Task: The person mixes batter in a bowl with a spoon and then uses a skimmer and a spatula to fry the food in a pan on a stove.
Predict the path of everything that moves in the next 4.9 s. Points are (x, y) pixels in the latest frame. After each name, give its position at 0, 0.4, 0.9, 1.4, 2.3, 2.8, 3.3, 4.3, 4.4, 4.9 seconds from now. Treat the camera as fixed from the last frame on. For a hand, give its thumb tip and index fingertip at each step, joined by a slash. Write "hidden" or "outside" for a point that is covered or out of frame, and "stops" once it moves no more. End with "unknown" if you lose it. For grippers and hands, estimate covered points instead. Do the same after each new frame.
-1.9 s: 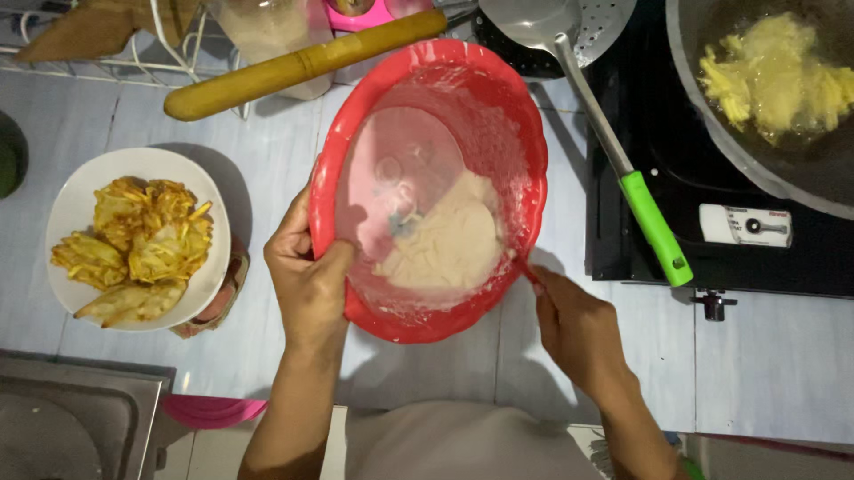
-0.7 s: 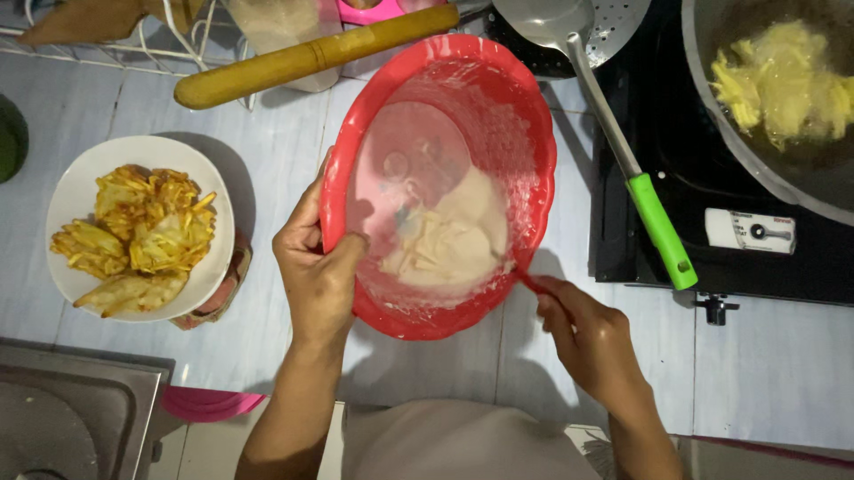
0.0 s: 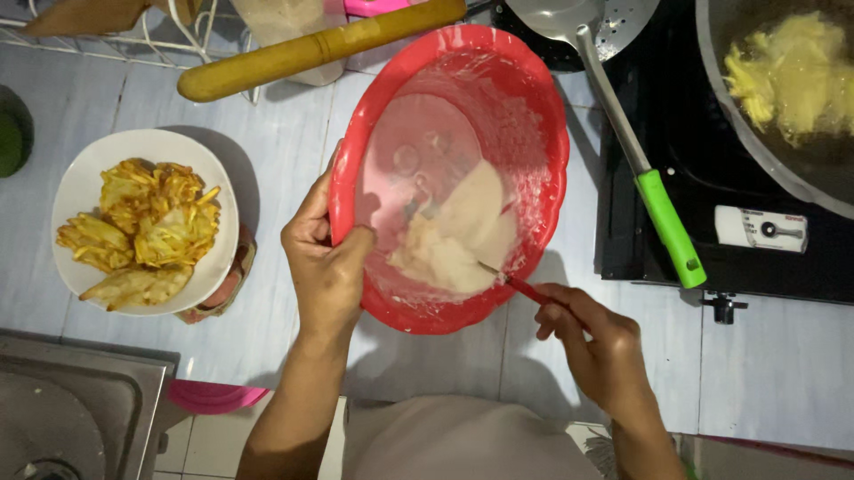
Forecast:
metal spoon with red handle: (504, 277) (510, 272) (524, 256) (526, 251) (533, 235) (509, 257) (514, 251) (498, 276) (527, 241) (517, 252)
right hand: (550, 305)/(542, 286) (553, 300)/(542, 284) (563, 286)/(555, 272) (565, 283)/(556, 267) (576, 272)/(568, 254) (557, 286)/(542, 268) (562, 281)/(549, 262) (548, 295)/(532, 280) (570, 274)/(563, 257) (567, 281)/(551, 262)

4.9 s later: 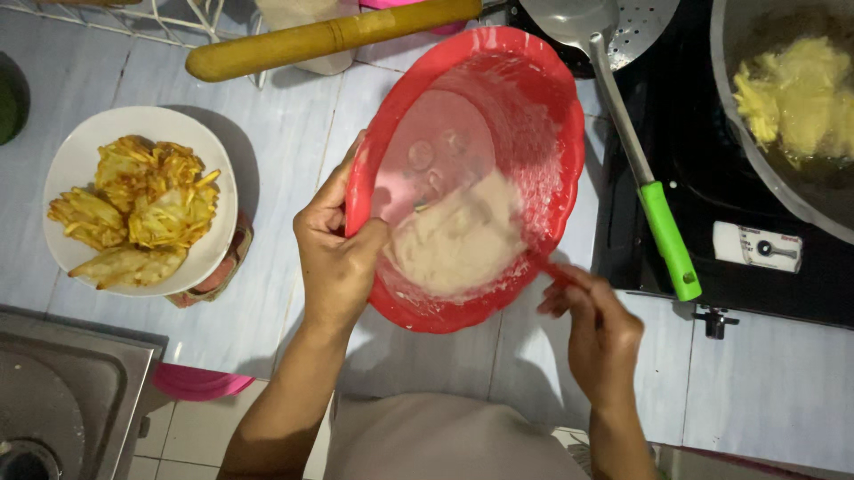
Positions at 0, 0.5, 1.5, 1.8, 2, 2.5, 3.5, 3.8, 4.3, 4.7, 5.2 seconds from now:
metal spoon with red handle: (526, 253) (519, 268) (511, 275) (543, 247) (503, 279) (506, 274) (498, 277) (541, 243) (541, 242) (550, 231) (551, 225)
right hand: (575, 285)/(560, 266) (567, 292)/(551, 273) (562, 294)/(543, 280) (579, 279)/(571, 261) (559, 298)/(540, 287) (560, 292)/(541, 278) (554, 298)/(534, 286) (576, 278)/(566, 260) (582, 279)/(570, 265) (590, 269)/(581, 251) (589, 269)/(585, 246)

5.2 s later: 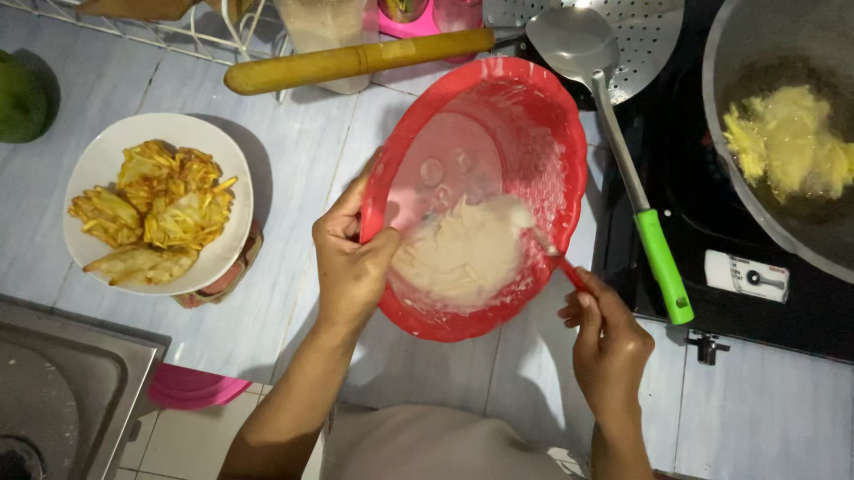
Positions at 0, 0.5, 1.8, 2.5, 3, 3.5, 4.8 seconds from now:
metal spoon with red handle: (552, 251) (553, 253) (515, 291) (511, 284) (526, 289) (546, 249) (558, 244)
right hand: (587, 294)/(584, 272) (584, 295)/(582, 273) (559, 313)/(543, 300) (555, 316)/(549, 293) (580, 321)/(570, 305) (580, 284)/(575, 262) (586, 283)/(584, 258)

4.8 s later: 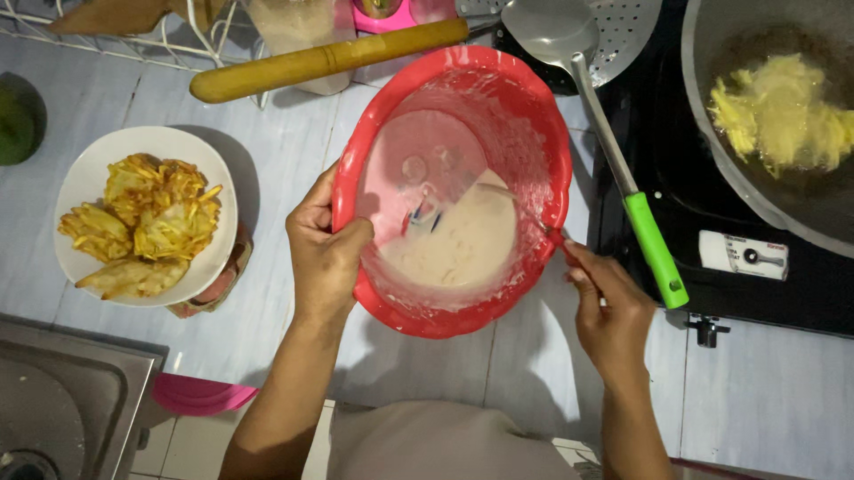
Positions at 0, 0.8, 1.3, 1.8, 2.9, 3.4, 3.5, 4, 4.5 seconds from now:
metal spoon with red handle: (546, 229) (544, 244) (475, 297) (482, 290) (537, 233) (489, 281) (486, 280) (508, 275) (526, 261)
right hand: (576, 268)/(572, 242) (578, 283)/(574, 258) (519, 324)/(506, 306) (530, 328)/(521, 302) (579, 278)/(572, 254) (532, 311)/(520, 291) (530, 311)/(517, 289) (551, 304)/(538, 280) (562, 297)/(559, 276)

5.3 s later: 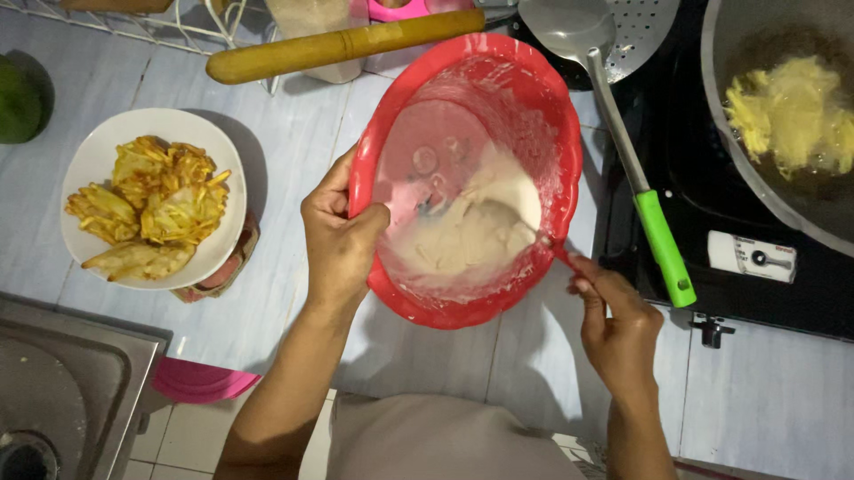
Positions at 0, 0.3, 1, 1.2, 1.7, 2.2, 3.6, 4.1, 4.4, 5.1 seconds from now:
metal spoon with red handle: (544, 240) (557, 223) (548, 239) (519, 269) (528, 264) (522, 278) (503, 275) (544, 237) (527, 259) (497, 284)
right hand: (581, 277)/(577, 255) (596, 271)/(583, 239) (577, 276)/(578, 252) (558, 306)/(550, 281) (568, 303)/(563, 276) (566, 303)/(552, 287) (555, 302)/(539, 284) (583, 281)/(581, 254) (569, 293)/(557, 270) (541, 312)/(536, 289)

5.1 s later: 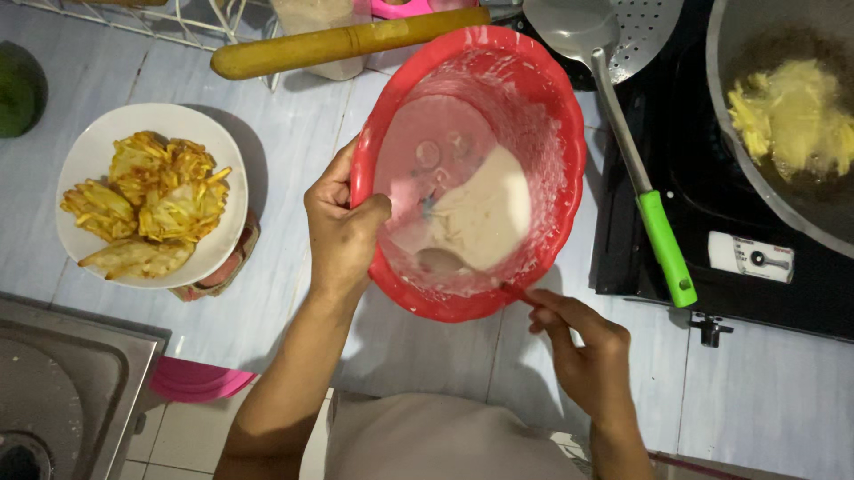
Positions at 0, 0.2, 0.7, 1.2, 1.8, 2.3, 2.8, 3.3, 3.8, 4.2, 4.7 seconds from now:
metal spoon with red handle: (496, 283) (527, 248) (538, 224) (543, 238) (510, 290) (543, 246) (485, 273) (483, 259) (509, 268) (506, 270) (529, 281)
left hand: (383, 203)/(376, 126) (383, 205)/(378, 127) (365, 200)/(368, 123) (367, 201)/(367, 125) (368, 201)/(369, 125) (373, 203)/(373, 124) (368, 199)/(366, 124) (370, 205)/(368, 129) stops
right hand: (540, 310)/(536, 288) (568, 288)/(564, 262) (578, 267)/(575, 240) (573, 271)/(569, 251) (571, 317)/(554, 299) (574, 281)/(571, 258) (538, 304)/(524, 284) (530, 298)/(514, 268) (555, 300)/(542, 274) (553, 296)/(540, 274) (592, 312)/(577, 290)

